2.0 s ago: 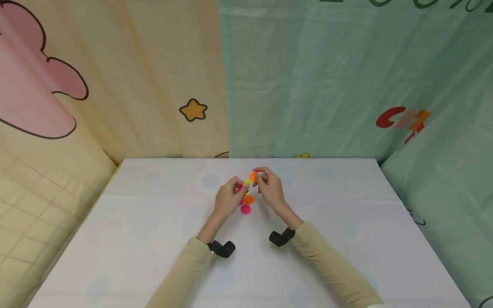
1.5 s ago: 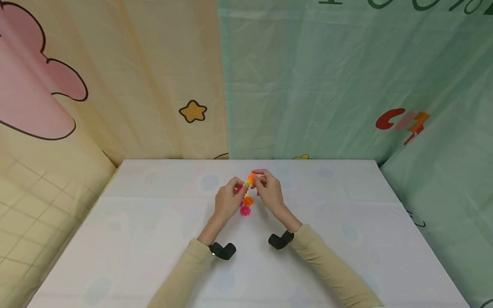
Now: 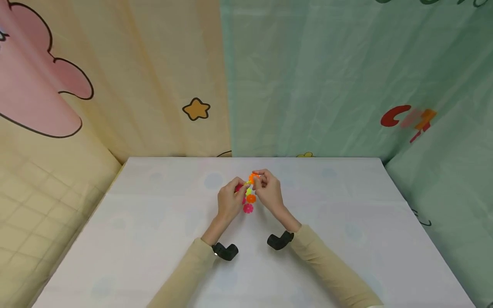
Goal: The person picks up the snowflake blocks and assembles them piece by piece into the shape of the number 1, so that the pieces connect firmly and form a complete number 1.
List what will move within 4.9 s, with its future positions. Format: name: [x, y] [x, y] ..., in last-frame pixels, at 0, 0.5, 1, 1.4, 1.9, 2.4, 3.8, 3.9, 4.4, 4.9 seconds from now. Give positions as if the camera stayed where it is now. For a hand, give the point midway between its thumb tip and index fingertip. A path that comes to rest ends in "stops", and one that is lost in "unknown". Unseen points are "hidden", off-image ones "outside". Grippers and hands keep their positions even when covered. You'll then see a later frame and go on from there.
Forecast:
pink and yellow snowflake block chain: [241, 187] [241, 189] [241, 189] [240, 190] [237, 190] [232, 190] stops
orange snowflake block: [253, 178] [252, 180] [252, 180] [249, 182] [247, 183] [240, 184] stops
left hand: [245, 186] [246, 188] [246, 188] [244, 185] [243, 186] [238, 187] stops
right hand: [251, 176] [251, 179] [251, 179] [250, 179] [252, 180] [253, 190] [246, 208] [246, 208] [246, 210] [248, 207]

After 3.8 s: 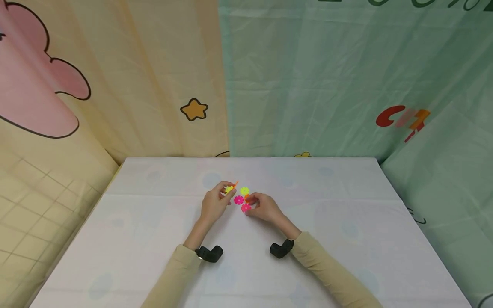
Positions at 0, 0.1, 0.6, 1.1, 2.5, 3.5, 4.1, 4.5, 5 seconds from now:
orange snowflake block: [235, 186] [235, 186] [236, 185] [236, 185] [244, 188] [248, 184] [247, 185] [250, 185] [252, 184]
pink snowflake block: [246, 208] [246, 208] [247, 208] [250, 208] [251, 181] [254, 179] [253, 179] [254, 180] [257, 180]
left hand: [233, 189] [234, 189] [234, 190] [235, 189] [243, 191] [247, 189] [246, 188] [247, 189] [250, 189]
right hand: [244, 208] [244, 208] [244, 210] [246, 206] [250, 179] [251, 176] [250, 177] [252, 179] [255, 177]

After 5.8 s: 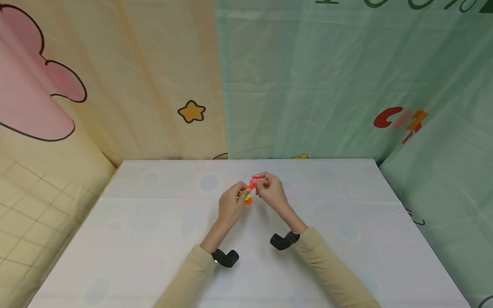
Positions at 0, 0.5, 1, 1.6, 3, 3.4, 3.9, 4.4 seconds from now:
orange snowflake block: [250, 187] [243, 187] [237, 188] [228, 187] [225, 190] [226, 191] [229, 193] [232, 194]
pink snowflake block: [253, 182] [250, 184] [245, 184] [235, 182] [233, 185] [234, 186] [237, 188] [241, 188]
orange snowflake block: [248, 201] [248, 201] [248, 201] [248, 201] [247, 199] [248, 199] [253, 199] [257, 188]
left hand: [248, 192] [242, 189] [240, 187] [231, 186] [229, 188] [231, 190] [234, 192] [239, 191]
right hand: [251, 181] [250, 180] [245, 178] [243, 184] [244, 200] [245, 201] [251, 200] [254, 186]

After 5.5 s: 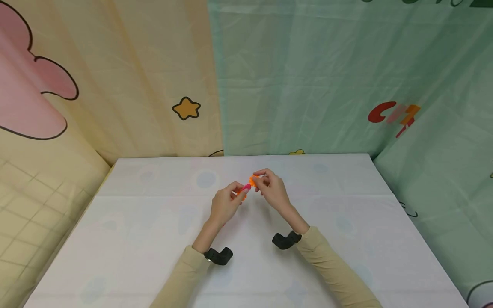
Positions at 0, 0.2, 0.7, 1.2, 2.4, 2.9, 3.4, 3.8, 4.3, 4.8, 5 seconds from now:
orange snowflake block: [240, 194] [239, 194] [238, 194] [236, 193] [227, 195] hidden hidden hidden hidden hidden hidden
pink snowflake block: [246, 187] [246, 186] [246, 187] [244, 185] [233, 187] [220, 185] [223, 185] [225, 183] [227, 185] hidden hidden
orange snowflake block: [253, 181] [252, 181] [252, 182] [250, 181] [240, 182] [227, 180] [227, 178] [228, 176] [231, 176] stops
left hand: [245, 191] [246, 191] [245, 192] [244, 189] [235, 187] [225, 184] [225, 182] [226, 179] [228, 180] stops
right hand: [252, 177] [251, 178] [252, 179] [250, 178] [242, 180] [241, 184] [237, 191] [234, 194] [232, 199] [236, 197] [240, 191]

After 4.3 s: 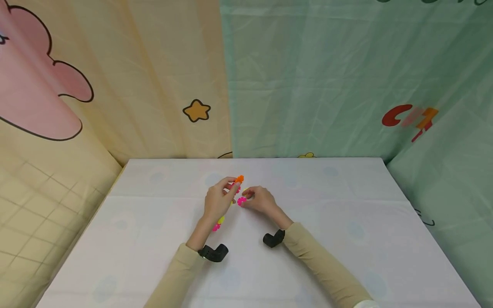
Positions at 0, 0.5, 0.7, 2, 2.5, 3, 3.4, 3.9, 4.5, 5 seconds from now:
pink and yellow snowflake block chain: [220, 223] [222, 224] [224, 224] [232, 230] hidden hidden hidden [237, 226] [232, 224] [221, 220]
orange snowflake block: [240, 179] [242, 179] [242, 179] [253, 184] [256, 183] [256, 182] [255, 181] [253, 180] [248, 182] [236, 178]
magenta snowflake block: [242, 201] [244, 201] [249, 196] [258, 180] [261, 178] [262, 177] [260, 176] [257, 175] [253, 176] [241, 172]
left hand: [237, 183] [240, 183] [241, 182] [251, 189] [254, 188] [256, 187] [254, 185] [252, 179] [249, 180] [239, 176]
right hand: [240, 201] [244, 200] [249, 194] [257, 175] [259, 173] [261, 174] [259, 172] [257, 170] [254, 171] [254, 176]

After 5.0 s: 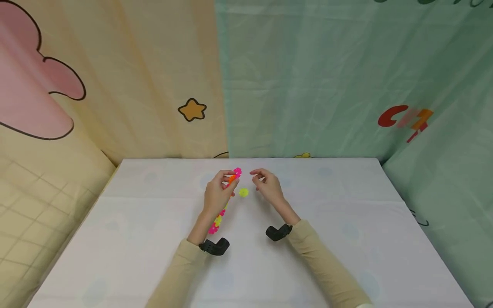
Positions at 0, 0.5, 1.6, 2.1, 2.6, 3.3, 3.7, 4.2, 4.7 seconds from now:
pink and yellow snowflake block chain: [217, 222] [212, 222] hidden hidden hidden hidden hidden [236, 221] [248, 213]
orange snowflake block: hidden hidden hidden hidden hidden hidden hidden [247, 201] [255, 194]
orange snowflake block: [232, 179] [231, 181] [234, 183] [242, 186] [246, 188] [249, 188] [252, 188] [252, 184] [260, 178]
magenta snowflake block: [237, 172] [237, 176] [241, 176] [246, 179] [249, 179] [251, 179] [252, 179] [254, 177] [263, 171]
yellow snowflake block: [243, 192] [243, 191] [253, 183] [258, 173] [255, 174] [256, 175] [257, 175] [257, 170] [265, 163]
left hand: [235, 177] [235, 180] [238, 180] [244, 182] [246, 184] [249, 183] [251, 183] [254, 181] [254, 189]
right hand: [250, 176] [242, 190] [250, 182] [255, 168] [252, 169] [253, 170] [254, 171] [256, 171] [263, 164]

